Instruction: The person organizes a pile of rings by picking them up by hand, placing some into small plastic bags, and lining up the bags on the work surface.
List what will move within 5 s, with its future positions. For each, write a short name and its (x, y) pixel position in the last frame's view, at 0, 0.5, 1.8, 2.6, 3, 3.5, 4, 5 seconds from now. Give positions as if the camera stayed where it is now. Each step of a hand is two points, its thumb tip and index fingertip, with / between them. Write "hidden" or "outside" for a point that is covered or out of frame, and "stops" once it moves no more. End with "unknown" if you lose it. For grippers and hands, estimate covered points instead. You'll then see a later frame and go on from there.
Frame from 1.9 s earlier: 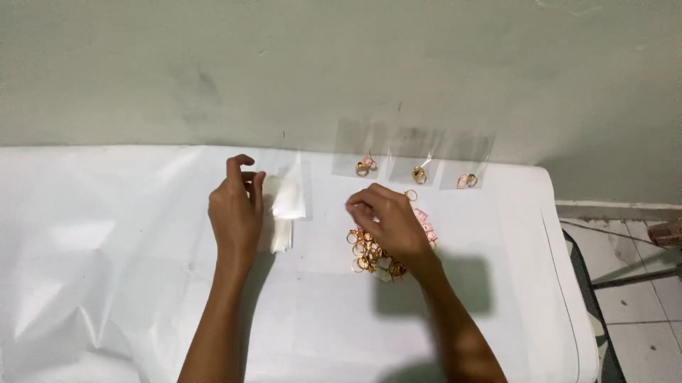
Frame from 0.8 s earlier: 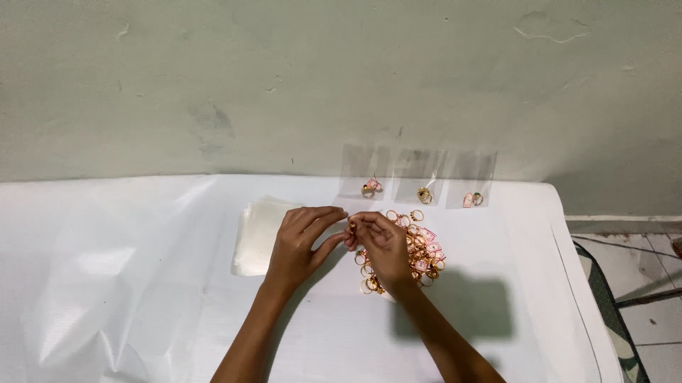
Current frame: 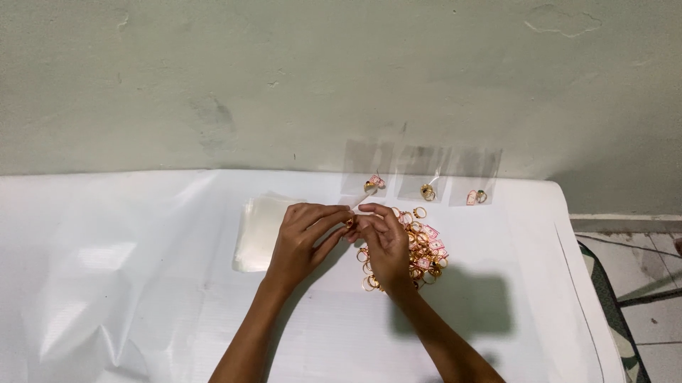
right hand: (364, 224)/(359, 210) (350, 230)/(349, 227) (352, 230)/(346, 226) (357, 227)/(348, 230) (354, 227)/(348, 229) (354, 230)/(354, 214) (361, 223)/(359, 212) (357, 230)/(354, 219)

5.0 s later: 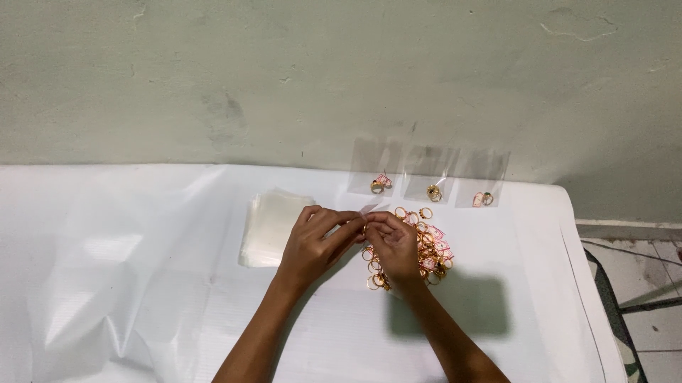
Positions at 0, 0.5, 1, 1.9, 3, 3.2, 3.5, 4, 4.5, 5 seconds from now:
small clear plastic bag: (368, 207) (363, 205) (361, 205) (354, 235) stops
gold ring with pink tag: (364, 226) (360, 222) (358, 221) (378, 204) (351, 212) (347, 209) (348, 209) (347, 208) (348, 209) (353, 213)
left hand: (363, 232)/(367, 221) (362, 230)/(360, 214) (360, 228)/(358, 211) (342, 221)/(342, 221) (346, 220)/(343, 214) (344, 215)/(339, 211) (344, 215)/(339, 211) (343, 214)/(338, 209) (343, 216)/(339, 211) (346, 219)/(344, 212)
right hand: (363, 229)/(361, 218) (371, 222)/(361, 214) (367, 225)/(362, 211) (387, 210)/(388, 200) (363, 224)/(365, 205) (358, 229)/(366, 202) (359, 229)/(368, 202) (386, 211)/(381, 202) (391, 210)/(388, 204) (385, 212)/(380, 207)

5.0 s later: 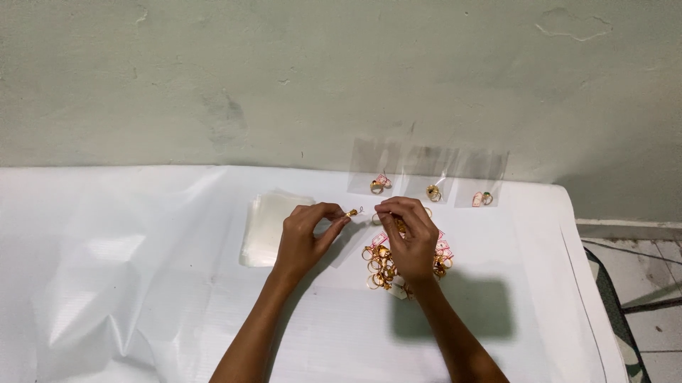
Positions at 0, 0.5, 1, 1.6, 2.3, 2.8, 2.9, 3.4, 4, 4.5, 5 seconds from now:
small clear plastic bag: (351, 236) (350, 237) (350, 239) (352, 238) (354, 237) (353, 235) (353, 235) (354, 227) (344, 223) (364, 208) (360, 195)
gold ring with pink tag: (352, 213) (353, 215) (355, 216) (346, 224) (345, 224) (342, 222) (342, 221) (348, 232) (345, 235) (369, 219) (370, 210)
left hand: (345, 219)/(343, 212) (346, 221)/(345, 214) (347, 223)/(346, 215) (348, 228)/(347, 217) (348, 228)/(347, 219) (348, 224)/(346, 216) (347, 222)/(345, 213) (349, 222)/(343, 205) (336, 208)/(324, 197) (345, 216)/(336, 197) (338, 209)/(335, 203)
right hand: (383, 211)/(379, 207) (377, 216)/(366, 215) (371, 221)/(363, 214) (376, 224)/(351, 221) (375, 227)/(349, 224) (372, 227)/(358, 213) (370, 225)/(363, 209) (373, 219)/(372, 208) (358, 224)/(356, 223) (392, 207)/(385, 200) (379, 208)/(375, 207)

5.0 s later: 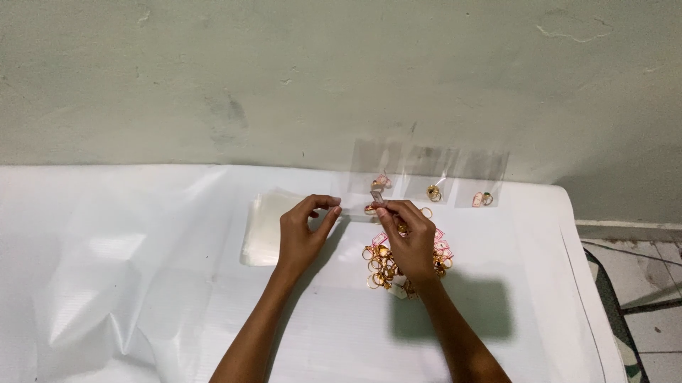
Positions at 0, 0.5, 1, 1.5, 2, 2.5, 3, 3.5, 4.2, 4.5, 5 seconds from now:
small clear plastic bag: (361, 195) (375, 174) (376, 173) (374, 173) (324, 161) (319, 159) stops
gold ring with pink tag: (371, 210) (381, 188) (380, 189) (379, 188) (332, 178) stops
left hand: (339, 208)/(336, 203) (333, 207)/(332, 200) (333, 207)/(331, 199) (333, 207)/(331, 199) (329, 204)/(328, 197) (328, 204)/(326, 196) (329, 207)/(328, 199) (363, 232)/(366, 215) (364, 233)/(361, 217) (360, 229)/(355, 214) (365, 235)/(360, 221)
right hand: (380, 207)/(376, 206) (393, 193)/(392, 189) (391, 193)/(389, 184) (390, 192)/(387, 187) (342, 177)/(341, 172) (338, 166)/(344, 152) (381, 227)/(381, 221) (371, 223)/(366, 233) (385, 219)/(362, 226) (368, 233)/(364, 223) (361, 235)/(358, 231)

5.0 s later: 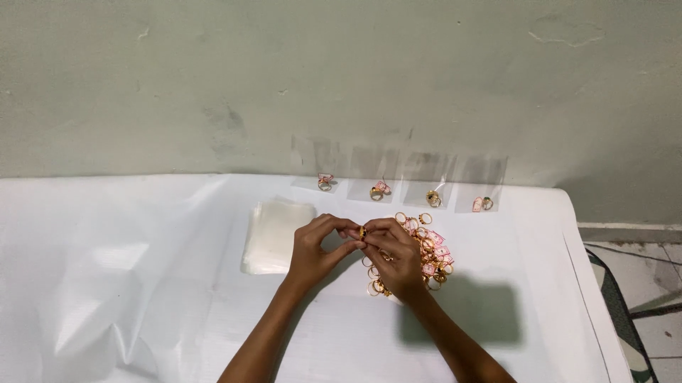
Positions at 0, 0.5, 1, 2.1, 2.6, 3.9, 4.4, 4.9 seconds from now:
small clear plastic bag: hidden hidden hidden hidden hidden (292, 234) (294, 234) (323, 240)
left hand: (363, 242)/(358, 228) (359, 237)/(361, 219) (364, 243)/(364, 219) (358, 241)/(357, 224) (352, 234)/(355, 229) (260, 212)/(259, 196) (294, 208)/(280, 201) (315, 214)/(312, 211)

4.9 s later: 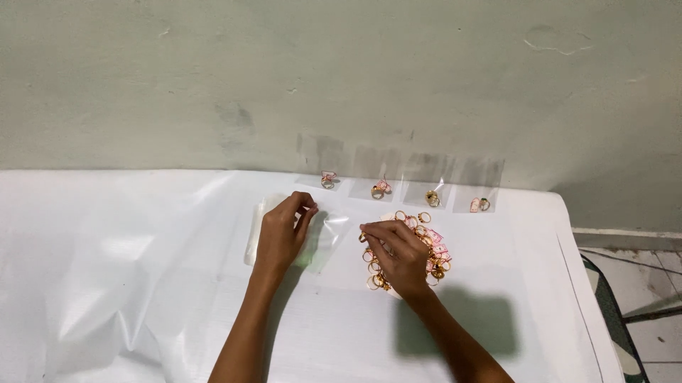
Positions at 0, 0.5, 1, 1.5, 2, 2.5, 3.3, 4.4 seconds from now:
gold ring with tag: (362, 236) (365, 238) (353, 238) (354, 237) (356, 236) (355, 237) (357, 238) (379, 214)
small clear plastic bag: (323, 236) (342, 248) (353, 267) (351, 263) (351, 260) (350, 258) (349, 259) (355, 245)
left hand: (316, 210)/(313, 207) (355, 245)/(351, 220) (358, 249)/(361, 229) (355, 243)/(362, 226) (355, 238)/(360, 226) (355, 237)/(358, 226) (356, 236)/(359, 228) (349, 230)/(346, 224)
right hand: (369, 233)/(363, 228) (369, 234)/(372, 228) (358, 244)/(359, 239) (352, 247)/(353, 242) (356, 246)/(353, 243) (362, 244)/(354, 239) (365, 242)/(357, 245) (386, 220)/(388, 211)

